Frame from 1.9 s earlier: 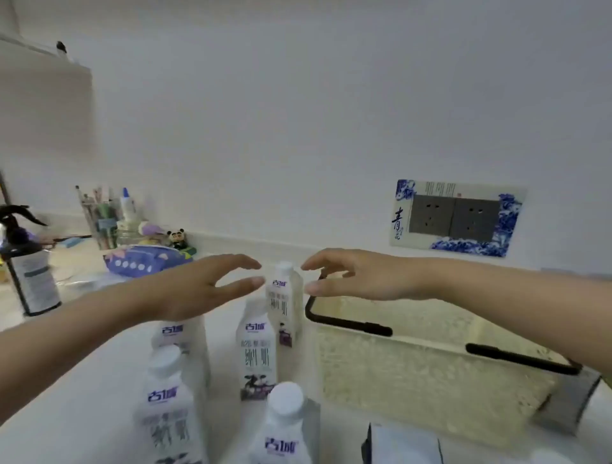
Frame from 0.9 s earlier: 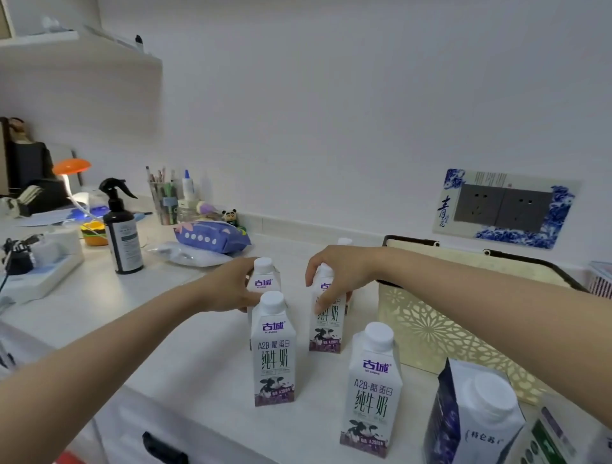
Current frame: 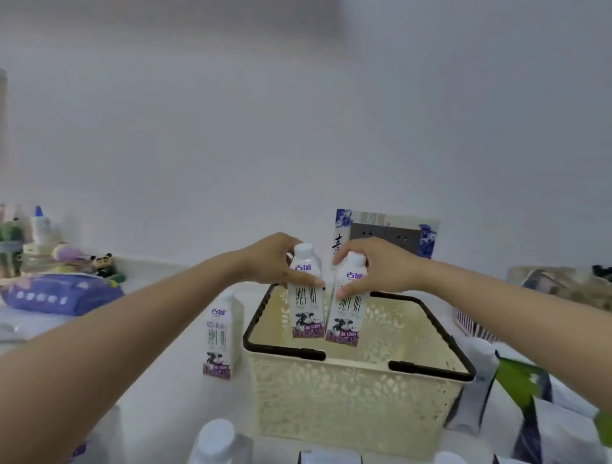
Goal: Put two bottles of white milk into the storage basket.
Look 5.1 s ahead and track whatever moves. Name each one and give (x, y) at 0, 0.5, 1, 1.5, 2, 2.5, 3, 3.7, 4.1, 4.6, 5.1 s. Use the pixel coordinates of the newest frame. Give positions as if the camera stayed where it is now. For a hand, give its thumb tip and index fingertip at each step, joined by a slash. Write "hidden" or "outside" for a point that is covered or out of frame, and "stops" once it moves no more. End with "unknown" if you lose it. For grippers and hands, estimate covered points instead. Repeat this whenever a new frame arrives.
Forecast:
white milk carton with cow print: (306, 295) (298, 327) (295, 326) (288, 323) stops
white milk carton with cow print: (348, 301) (326, 329) (325, 326) (320, 321) stops
white milk carton with cow print: (98, 444) (98, 444) (98, 444) (98, 444) (98, 444) outside (132, 354) (142, 298) (261, 235) (294, 316) (290, 329)
white milk carton with cow print: (222, 335) (222, 335) (222, 335) (222, 335) (222, 335) (222, 335) (217, 340) (216, 292) (322, 250) (329, 323) (324, 334)
left hand: (323, 284)/(308, 276) (313, 332)/(309, 301) (307, 303)/(286, 272) (303, 297)/(287, 285) (225, 282)/(226, 283) outside/(130, 422) (138, 354)/(134, 337) (147, 281)/(147, 274) (270, 212)/(261, 201) (309, 321)/(302, 305) (305, 321)/(302, 317)
right hand: (334, 297)/(332, 266) (312, 338)/(312, 304) (302, 335)/(323, 338) (293, 329)/(317, 337) (282, 278)/(298, 274) (175, 332)/(189, 313) (203, 311)/(232, 284) (204, 275)/(226, 265) (316, 227)/(326, 205) (318, 330)/(323, 301) (315, 327)/(316, 319)

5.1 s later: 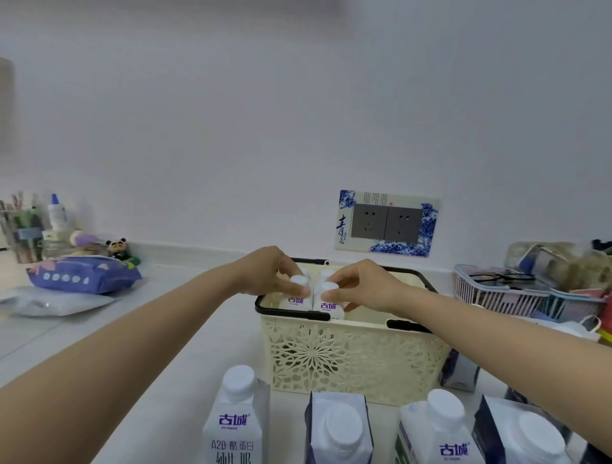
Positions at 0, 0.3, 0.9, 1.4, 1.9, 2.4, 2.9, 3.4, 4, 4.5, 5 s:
white milk carton with cow print: (236, 423) (236, 423) (236, 423) (237, 446) (241, 455) (245, 318) (293, 256) (291, 299) (300, 300) (297, 304) (297, 303)
white milk carton with cow print: (438, 432) (438, 432) (438, 432) (438, 432) (421, 440) (427, 330) (357, 263) (331, 297) (342, 302) (327, 304) (331, 307)
left hand: (311, 291)/(309, 289) (309, 285)/(307, 283) (296, 264)/(297, 262) (250, 406)/(264, 378) (257, 406)/(268, 383) (248, 230)/(261, 244) (297, 197)/(301, 204) (305, 277)/(305, 277) (313, 277)/(286, 274) (299, 301)/(295, 304) (291, 267)/(269, 255)
right hand: (321, 297)/(322, 290) (322, 297)/(325, 291) (323, 273)/(323, 269) (411, 395)/(375, 376) (451, 445)/(423, 419) (456, 281)/(433, 279) (367, 213)/(357, 212) (324, 280)/(324, 283) (322, 286)/(333, 300) (325, 300)/(335, 301) (342, 278)/(349, 266)

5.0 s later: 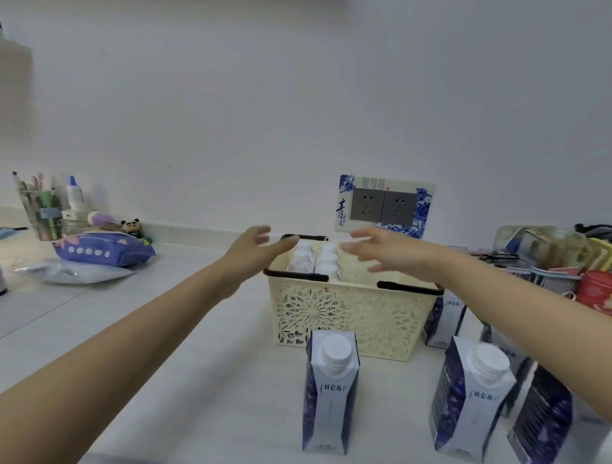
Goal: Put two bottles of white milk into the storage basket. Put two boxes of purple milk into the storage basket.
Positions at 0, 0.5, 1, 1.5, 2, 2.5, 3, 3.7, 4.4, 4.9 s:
purple and white milk carton: (331, 392) (330, 392) (362, 348) (375, 220) (360, 264) (360, 275) (367, 266) stops
purple and white milk carton: (471, 399) (471, 399) (464, 375) (421, 228) (389, 269) (387, 278) (390, 265) stops
purple and white milk carton: (510, 362) (510, 362) (510, 362) (510, 362) (510, 362) (510, 362) (510, 362) (510, 362) (492, 361) (444, 223)
purple and white milk carton: (559, 421) (559, 421) (559, 421) (559, 421) (559, 421) (559, 421) (559, 421) (559, 421) (552, 416) (538, 261)
left hand: (295, 237)/(275, 229) (369, 380)/(347, 362) (405, 325)/(364, 321) (400, 192)/(383, 194) (380, 250)/(365, 243) (377, 273)/(366, 252) (377, 248)/(368, 242) (528, 325)/(511, 299) (526, 341)/(513, 324) (459, 184)/(451, 186)
right hand: (339, 246)/(346, 239) (462, 360)/(422, 327) (470, 369)/(440, 316) (418, 207)/(412, 179) (381, 256)/(374, 231) (379, 274)/(376, 252) (395, 249)/(389, 239) (587, 334)/(548, 320) (578, 399)/(558, 364) (574, 219)/(553, 205)

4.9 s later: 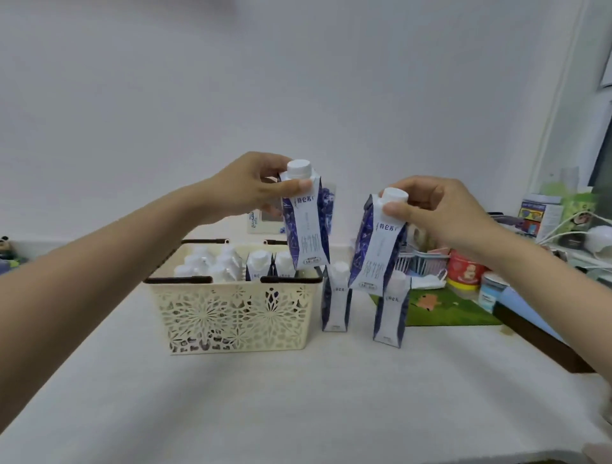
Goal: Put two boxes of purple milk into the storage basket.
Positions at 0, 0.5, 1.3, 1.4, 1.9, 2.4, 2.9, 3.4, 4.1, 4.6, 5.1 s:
purple and white milk carton: (305, 216) (255, 232) (254, 272) (254, 272) (255, 263) stops
purple and white milk carton: (379, 243) (295, 237) (289, 272) stops
purple and white milk carton: (337, 298) (337, 298) (337, 298) (337, 298) (337, 298) (337, 296) (338, 219) (270, 234) (253, 256) (249, 277) (250, 276)
left hand: (308, 180)/(310, 183) (259, 208)/(266, 199) (261, 272)/(269, 260) (261, 272)/(268, 260) (274, 247)/(276, 251) (289, 261)/(290, 262) (240, 232)/(252, 249) (222, 220)/(246, 253) (257, 263)/(245, 256) (251, 270)/(250, 271) (329, 242)/(325, 244)
right hand: (389, 206)/(380, 195) (294, 211)/(294, 202) (279, 270)/(280, 260) (279, 266)/(278, 259) (325, 249)/(317, 244) (332, 279)/(334, 267) (336, 187)/(339, 184) (268, 191)/(273, 193) (247, 228)/(248, 233) (248, 271)/(253, 270) (356, 238)/(355, 233)

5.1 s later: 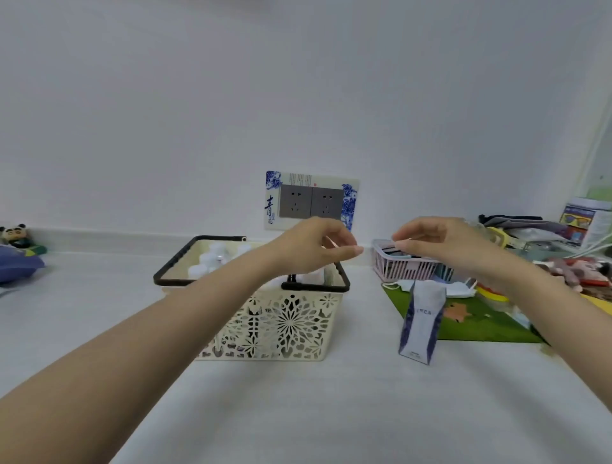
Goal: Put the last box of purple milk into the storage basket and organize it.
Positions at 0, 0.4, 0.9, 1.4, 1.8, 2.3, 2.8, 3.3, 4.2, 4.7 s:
purple and white milk carton: (423, 321) (427, 322) (451, 274) (333, 233) (320, 239) (322, 269) (308, 274) (308, 274) (308, 274) hidden
cream plastic basket with black handles: (255, 306) (255, 306) (255, 306) (255, 306) (255, 306) (255, 306) (255, 306) (255, 306) (283, 296) (321, 275)
left hand: (362, 248)/(355, 249) (418, 321)/(414, 281) (435, 269)/(434, 236) (320, 224)/(326, 195) (315, 229)/(316, 200) (312, 274)/(315, 258) (301, 307)/(308, 273) (268, 279)/(268, 262) (257, 274)/(241, 244) (311, 257)/(278, 235)
right hand: (393, 245)/(390, 239) (428, 322)/(427, 288) (449, 276)/(444, 237) (340, 230)/(340, 187) (327, 231)/(327, 194) (332, 275)/(320, 256) (319, 306)/(310, 277) (298, 292)/(306, 261) (330, 270)/(342, 244) (341, 276)/(351, 239)

